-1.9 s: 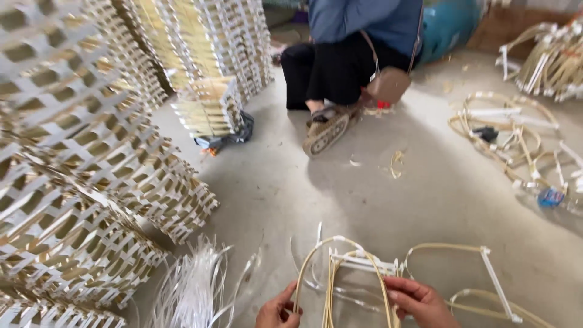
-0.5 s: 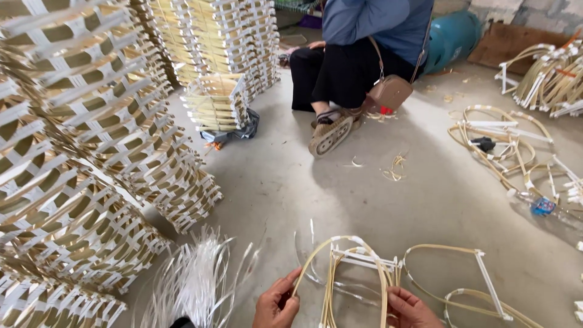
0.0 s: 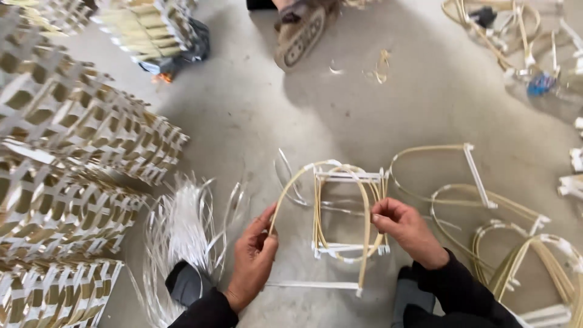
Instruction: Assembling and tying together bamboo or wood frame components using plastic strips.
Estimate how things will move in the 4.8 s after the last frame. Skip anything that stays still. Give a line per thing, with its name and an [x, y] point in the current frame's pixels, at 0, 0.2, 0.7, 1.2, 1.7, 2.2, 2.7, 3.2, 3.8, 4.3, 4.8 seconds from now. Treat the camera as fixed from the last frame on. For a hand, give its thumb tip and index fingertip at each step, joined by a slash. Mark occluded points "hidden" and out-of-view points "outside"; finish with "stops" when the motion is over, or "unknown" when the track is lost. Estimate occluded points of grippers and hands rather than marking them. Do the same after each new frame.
U-shaped bamboo frame with white crossbar: [319, 230] [320, 232] [301, 216] [322, 214] [335, 215] [331, 208] [276, 195] [312, 207] [228, 187] [282, 191] [293, 194]
left hand: [274, 236]/[275, 204] [275, 240]/[278, 205] [254, 231]/[253, 202] [288, 247]/[284, 208] [305, 260]/[306, 223] [280, 225]/[274, 193] [237, 222]/[225, 198] [261, 224]/[256, 199] [214, 223]/[219, 216] [241, 217]/[230, 193] [258, 217]/[246, 192]
right hand: [375, 216]/[371, 215] [369, 222]/[367, 212] [441, 177]/[447, 159] [363, 201]/[364, 195] [375, 196]/[370, 192] [412, 199]/[407, 195] [511, 196]/[499, 192] [374, 195]/[366, 197] [503, 203]/[504, 224] [383, 200]/[385, 185] [348, 206]/[353, 205]

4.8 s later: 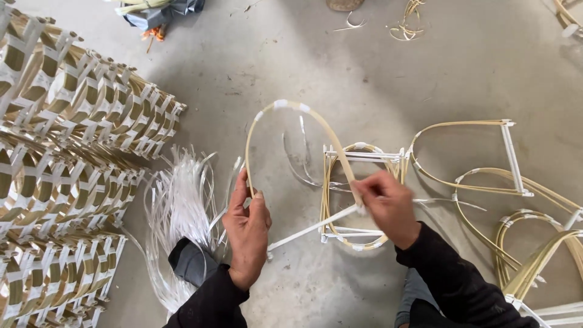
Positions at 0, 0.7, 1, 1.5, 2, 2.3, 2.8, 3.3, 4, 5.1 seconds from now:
U-shaped bamboo frame with white crossbar: [299, 173] [346, 200] [361, 198] [358, 192] hidden hidden hidden hidden hidden hidden
U-shaped bamboo frame with white crossbar: [466, 157] [466, 157] [466, 157] [461, 139] [365, 194] [365, 194] [365, 194] hidden hidden hidden
U-shaped bamboo frame with white crossbar: [510, 208] [510, 208] [510, 208] [510, 208] [510, 208] [509, 210] [481, 177] [356, 205] [356, 205] hidden
small bunch of U-shaped bamboo frames: [548, 278] [548, 278] [548, 278] [548, 278] [548, 278] [548, 278] [548, 278] [548, 278] outside [402, 172]
pair of U-shaped bamboo frames: hidden hidden hidden hidden hidden hidden hidden hidden outside [372, 165]
left hand: [260, 198]/[247, 170] [302, 207]/[298, 184] [319, 206]/[313, 182] [316, 209]/[317, 182] [320, 197]/[316, 184] [322, 207]/[317, 183] [319, 189]/[324, 181] [320, 203]/[312, 180] [335, 203]/[331, 176] [374, 231]/[380, 213]
right hand: [360, 187]/[365, 186] [387, 211]/[386, 183] [409, 206]/[415, 183] [464, 180]/[464, 173] [420, 213]/[415, 195] [461, 228]/[471, 223] [538, 213]/[520, 214] [453, 208]/[458, 191] outside [373, 236]/[376, 211]

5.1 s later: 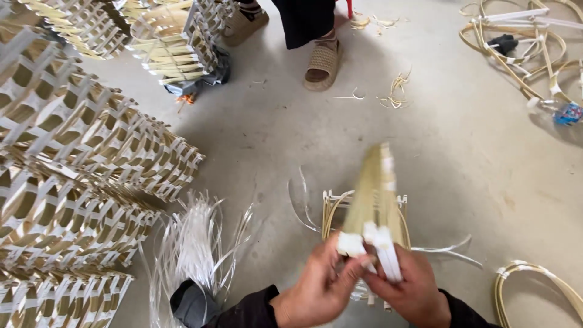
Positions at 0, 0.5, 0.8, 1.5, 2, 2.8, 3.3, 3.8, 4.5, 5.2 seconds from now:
small bunch of U-shaped bamboo frames: [383, 210] [413, 229] [379, 228] [444, 208] [362, 244] [354, 237] [355, 235] [354, 238] [357, 238] hidden
pair of U-shaped bamboo frames: [362, 208] [393, 228] [357, 228] [223, 187] [256, 197] [266, 197] [264, 213] [290, 251] [345, 231] [361, 242]
small bunch of U-shaped bamboo frames: [537, 296] [537, 296] [537, 296] [537, 296] [537, 296] [537, 296] [537, 296] [537, 296] [537, 296] [537, 319]
pair of U-shaped bamboo frames: hidden hidden hidden hidden hidden [528, 308] [528, 308] [528, 308] [528, 308] [542, 319]
left hand: [363, 260]/[368, 245] [388, 305]/[397, 285] [371, 293]/[372, 281] [254, 245]/[257, 231] [288, 257]/[298, 243] [295, 252]/[303, 238] [296, 233]/[297, 220] [310, 252]/[311, 233] [352, 295]/[377, 272] [324, 241]/[322, 214]
right hand: [367, 277]/[369, 252] [370, 300]/[369, 275] [368, 303]/[365, 277] [471, 263]/[489, 258] [351, 205]/[348, 194] [385, 245]/[398, 218] [379, 249]/[403, 227] [389, 247]/[395, 226] [419, 243]/[430, 220] [483, 321]/[496, 324]

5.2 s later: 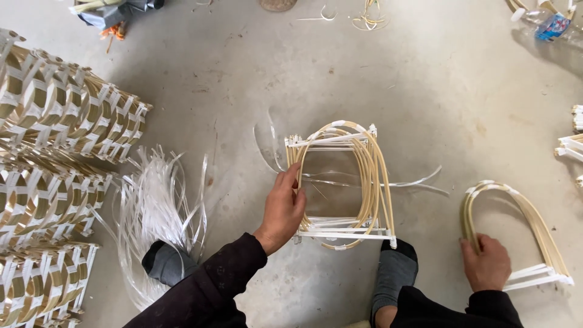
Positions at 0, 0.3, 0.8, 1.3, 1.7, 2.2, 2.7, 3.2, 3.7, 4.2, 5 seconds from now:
small bunch of U-shaped bamboo frames: [512, 237] [526, 190] [513, 169] [411, 164] [342, 196] [339, 191] [339, 191] [339, 191] [341, 192] [340, 196] [340, 188]
pair of U-shaped bamboo frames: [515, 234] [519, 190] [496, 165] [334, 154] [128, 132] [281, 124] [455, 139] [494, 183] stops
left hand: [303, 191]/[299, 161] [303, 189]/[291, 159] [352, 213]/[341, 165] [270, 184]/[277, 168] [178, 178]/[189, 168] [230, 184]/[233, 167] [299, 192]/[288, 161] [296, 193]/[286, 168] [301, 197]/[284, 172] [300, 198]/[287, 172] [282, 174]/[294, 174]
right hand: [459, 241]/[470, 241] [504, 213]/[513, 222] [562, 258]/[544, 240] [457, 217]/[438, 194] [411, 209]/[391, 204] [408, 197]/[387, 181] [493, 186]/[495, 168] [485, 207]/[498, 193] [400, 199]/[400, 168] [389, 209]/[390, 175] [397, 173]/[374, 165]

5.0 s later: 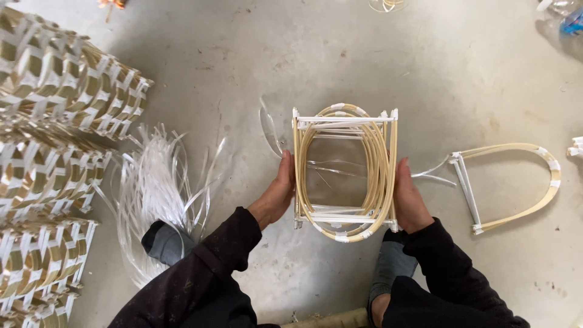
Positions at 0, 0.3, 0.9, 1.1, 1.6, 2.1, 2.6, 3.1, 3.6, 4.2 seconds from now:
thin translucent white plastic strip: [323, 169] [323, 169] [323, 169] [323, 169] [323, 169] [323, 169] [323, 169] [301, 163] [296, 167] [302, 166]
left hand: [286, 155]/[298, 157] [230, 179]/[236, 174] [303, 229]/[302, 199] [310, 246]/[308, 212] [297, 249]/[299, 215] [291, 240]/[293, 212] [266, 198]/[273, 187] [278, 166]/[280, 161] [250, 172]/[254, 167] [276, 171]/[284, 169]
right hand: [405, 161]/[381, 152] [458, 165]/[435, 151] [349, 270]/[334, 245] [349, 260]/[334, 232] [352, 266]/[334, 238] [363, 273]/[341, 257] [340, 169]/[341, 167] [339, 167]/[339, 165] [331, 165]/[330, 164] [324, 172]/[328, 167]

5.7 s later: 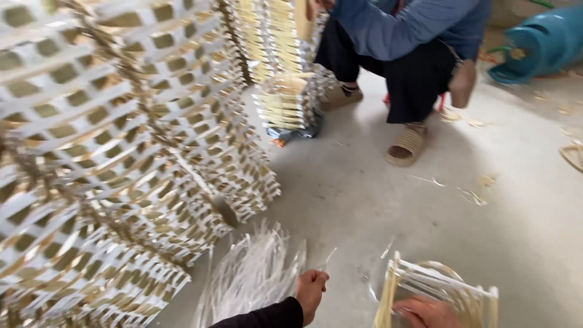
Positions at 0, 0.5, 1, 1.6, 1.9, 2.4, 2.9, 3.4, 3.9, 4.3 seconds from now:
thin translucent white plastic strip: [355, 296] [352, 296] [373, 294] [382, 302] [381, 301] [370, 296] [364, 301] [370, 292] [366, 294] [363, 298]
left hand: [325, 275]/[327, 282] [314, 272]/[317, 277] [374, 304]/[374, 308] [379, 305]/[384, 302] [376, 317]/[385, 309] [348, 284]/[355, 294] [348, 288]/[345, 299] [371, 288]/[375, 294] [361, 298]/[360, 294] [360, 300]/[360, 298]
right hand: [401, 313]/[394, 305] [413, 307]/[406, 298] [384, 296]/[376, 286] [380, 308]/[377, 300] [388, 303]/[381, 307] [390, 283]/[389, 290] [393, 289]/[393, 298] [373, 302]/[367, 290] [371, 300]/[368, 293] [372, 295]/[370, 291]

